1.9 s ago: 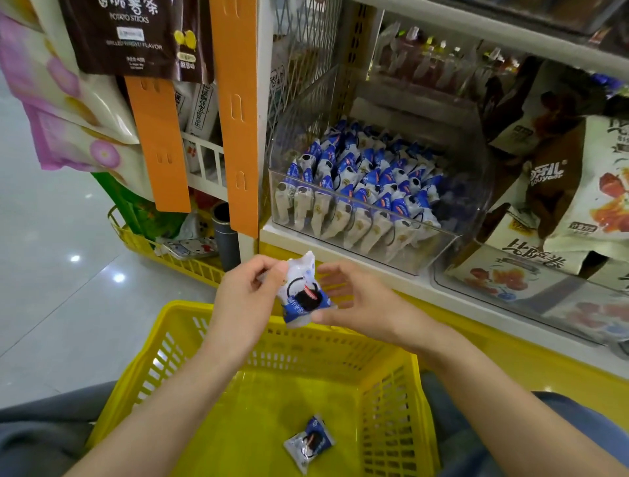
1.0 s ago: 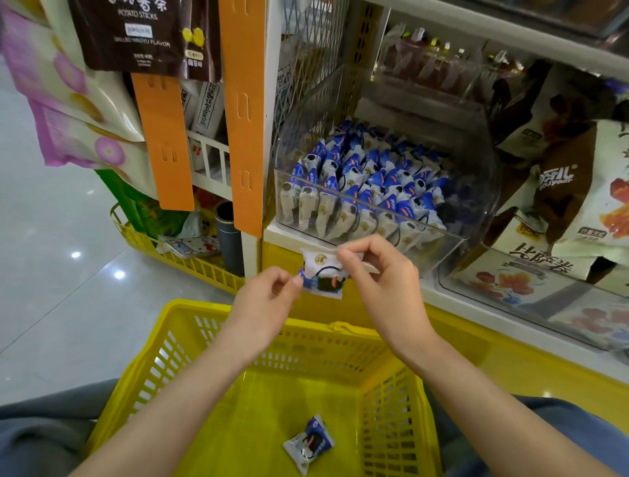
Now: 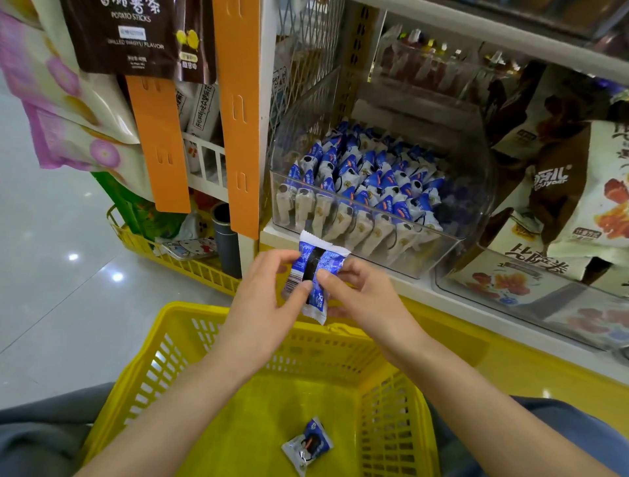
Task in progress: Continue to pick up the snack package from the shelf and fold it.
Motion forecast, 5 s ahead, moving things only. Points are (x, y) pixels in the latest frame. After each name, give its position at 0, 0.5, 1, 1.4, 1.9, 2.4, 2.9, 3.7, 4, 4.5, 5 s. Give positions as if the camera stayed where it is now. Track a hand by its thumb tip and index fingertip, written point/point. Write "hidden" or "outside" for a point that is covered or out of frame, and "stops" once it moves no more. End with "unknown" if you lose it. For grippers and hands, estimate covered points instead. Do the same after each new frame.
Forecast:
blue and white cookie packet: (314, 275) (314, 284) (306, 289) (304, 276) (311, 265) (284, 222) (284, 222) (332, 236) (320, 247) (358, 141) (374, 164)
blue and white cookie packet: hidden hidden hidden hidden hidden hidden (371, 179) (293, 229) (297, 244) (297, 237) (290, 231)
left hand: (309, 279)/(303, 251) (300, 287)/(307, 257) (292, 278)/(302, 262) (287, 255)/(306, 260) (314, 258)/(318, 248) (285, 215)/(285, 202) (285, 211)/(281, 200) (270, 218)/(298, 211) (279, 225)/(313, 225) (282, 224)/(297, 218) (277, 216)/(284, 207)
right hand: (318, 273)/(315, 267) (302, 288)/(319, 275) (293, 289)/(313, 279) (298, 282)/(324, 243) (333, 244)/(323, 238) (363, 165)/(376, 165) (365, 174)/(373, 178) (323, 208)/(318, 200) (292, 215)/(302, 234) (370, 121)/(359, 128) (369, 161)/(381, 171)

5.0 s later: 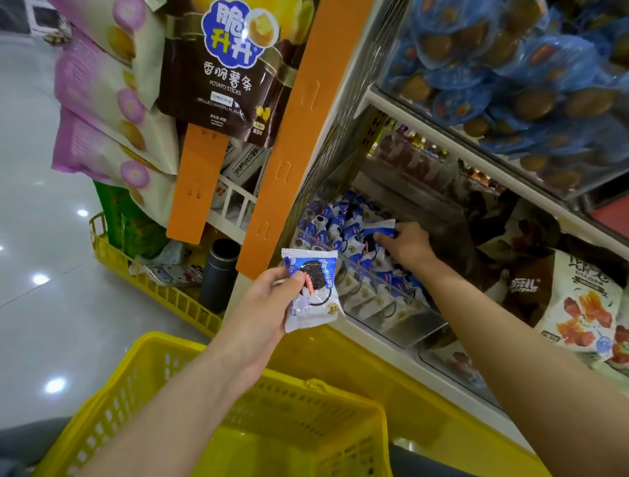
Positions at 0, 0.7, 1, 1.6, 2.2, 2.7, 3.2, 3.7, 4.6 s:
blue and white cookie packet: (377, 236) (359, 234) hidden hidden hidden hidden hidden hidden hidden
blue and white cookie packet: (312, 288) (315, 288) (316, 288) (327, 322) (320, 363) (321, 330) (321, 362) (319, 379) (306, 320)
left hand: (305, 274)/(309, 265) (308, 273)/(312, 265) (311, 274)/(312, 265) (321, 315)/(328, 295) (321, 318)/(321, 340) (306, 313)/(308, 310) (319, 323)/(327, 332) (318, 335)/(322, 350) (301, 314)/(314, 316)
right hand: (374, 234)/(383, 243) (351, 229)/(363, 246) (358, 242)/(363, 234) (345, 297)/(331, 296) (330, 333)/(325, 331) (334, 350)/(336, 332) (325, 332)/(321, 331) (319, 338)/(320, 339) (331, 332)/(329, 316)

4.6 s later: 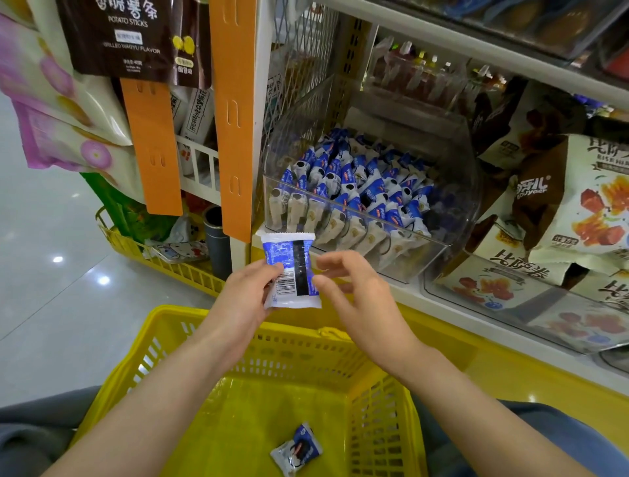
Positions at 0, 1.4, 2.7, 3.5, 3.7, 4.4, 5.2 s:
blue and white cookie packet: (291, 269) (296, 287) (296, 230) (288, 242) (287, 239) (322, 217) (375, 177)
blue and white cookie packet: hidden hidden (380, 189) (379, 157) (345, 157) (285, 238) (278, 224)
left hand: (284, 265)/(299, 264) (277, 271)/(302, 270) (296, 218)/(300, 212) (286, 226)/(293, 226) (289, 218)/(297, 220) (298, 218)/(311, 207) (268, 200)/(282, 204)
right hand: (312, 276)/(310, 261) (300, 273)/(297, 264) (376, 185)/(386, 188) (386, 152)/(392, 146) (353, 144)/(354, 145) (317, 207)/(308, 220) (364, 184)/(382, 187)

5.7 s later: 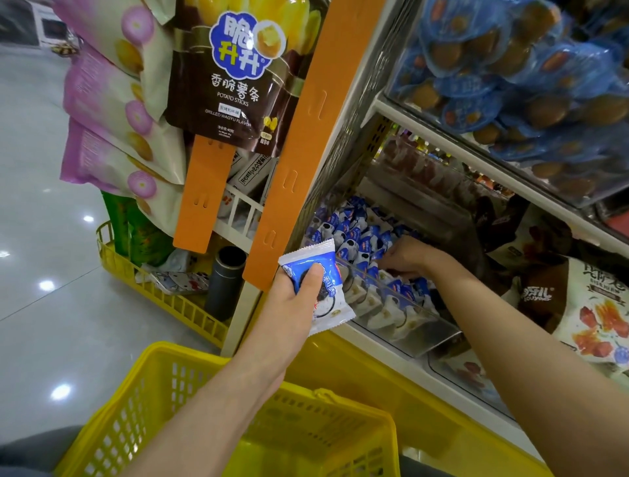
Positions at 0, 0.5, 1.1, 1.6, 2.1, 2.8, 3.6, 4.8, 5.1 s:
blue and white cookie packet: (317, 286) (323, 296) (328, 362) (330, 371) (333, 348) (329, 381) (323, 331) (336, 349) (337, 351)
left hand: (318, 264)/(320, 266) (324, 272)/(325, 262) (335, 320)/(324, 332) (336, 335)/(335, 346) (312, 318)/(320, 326) (334, 334)/(335, 350) (314, 322)/(330, 325) (328, 355)/(326, 331) (326, 339)/(330, 327)
right hand: (372, 259)/(387, 263) (381, 228)/(382, 235) (337, 333)/(336, 337) (343, 343)/(342, 345) (333, 381)/(336, 346) (338, 348)/(336, 348) (342, 338)/(344, 321) (324, 348)/(342, 339) (324, 346)/(336, 337)

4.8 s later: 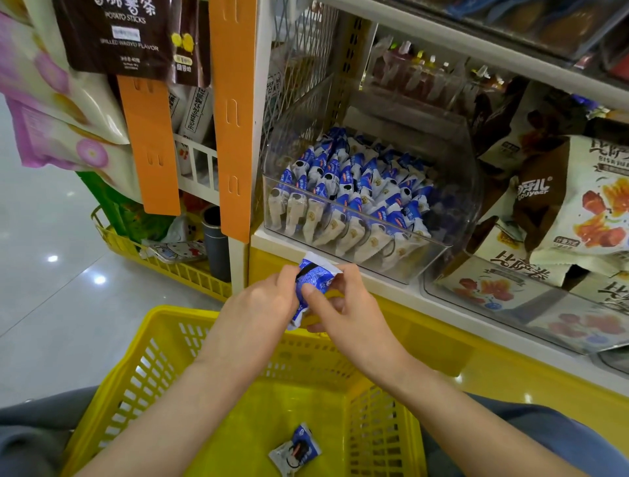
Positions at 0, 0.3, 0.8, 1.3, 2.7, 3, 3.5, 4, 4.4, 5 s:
blue and white cookie packet: (312, 285) (313, 286) (291, 283) (304, 267) (292, 218) (292, 227) (299, 270) (330, 236) (404, 155) (384, 185)
blue and white cookie packet: hidden hidden hidden hidden (395, 197) (393, 158) (283, 252) (280, 252) (284, 253) (283, 247)
left hand: (304, 292)/(302, 269) (297, 276)/(303, 264) (274, 260)/(287, 266) (301, 263)/(311, 252) (293, 215)/(290, 202) (292, 223)/(291, 211) (285, 226)/(321, 232) (304, 236)/(321, 232) (294, 235)/(306, 229) (293, 228)/(303, 216)
right hand: (297, 286)/(315, 274) (299, 284)/(311, 273) (296, 286)/(297, 262) (310, 271)/(310, 263) (386, 198)/(406, 191) (405, 137)/(405, 135) (302, 223)/(303, 228) (317, 234)/(312, 241) (401, 156)/(405, 161) (376, 193)/(395, 196)

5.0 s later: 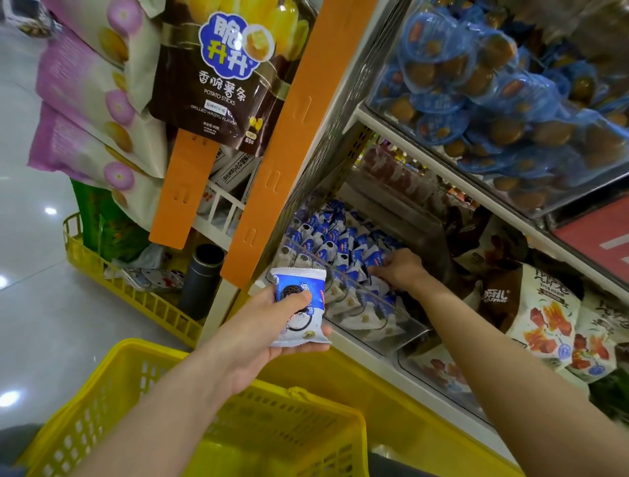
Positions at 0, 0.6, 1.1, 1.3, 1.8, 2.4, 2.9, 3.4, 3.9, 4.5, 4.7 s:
blue and white cookie packet: (299, 307) (306, 311) (306, 344) (300, 360) (302, 360) (297, 361) (301, 378) (315, 331) (289, 334) (307, 342) (311, 349)
left hand: (314, 293)/(320, 282) (318, 298)/(324, 292) (319, 336)/(316, 318) (309, 324)/(308, 333) (314, 338)/(306, 335) (295, 327)/(305, 333) (302, 332)/(306, 348) (290, 324)/(300, 340) (285, 319)/(290, 316) (297, 339)/(296, 316) (306, 348)/(295, 298)
right hand: (367, 266)/(385, 274) (366, 245)/(371, 260) (319, 314)/(322, 331) (314, 330)/(307, 335) (319, 330)/(316, 335) (297, 361)/(305, 323) (307, 345)/(307, 346) (335, 322)/(336, 323) (308, 341)/(307, 323) (320, 329)/(302, 330) (322, 326)/(307, 329)

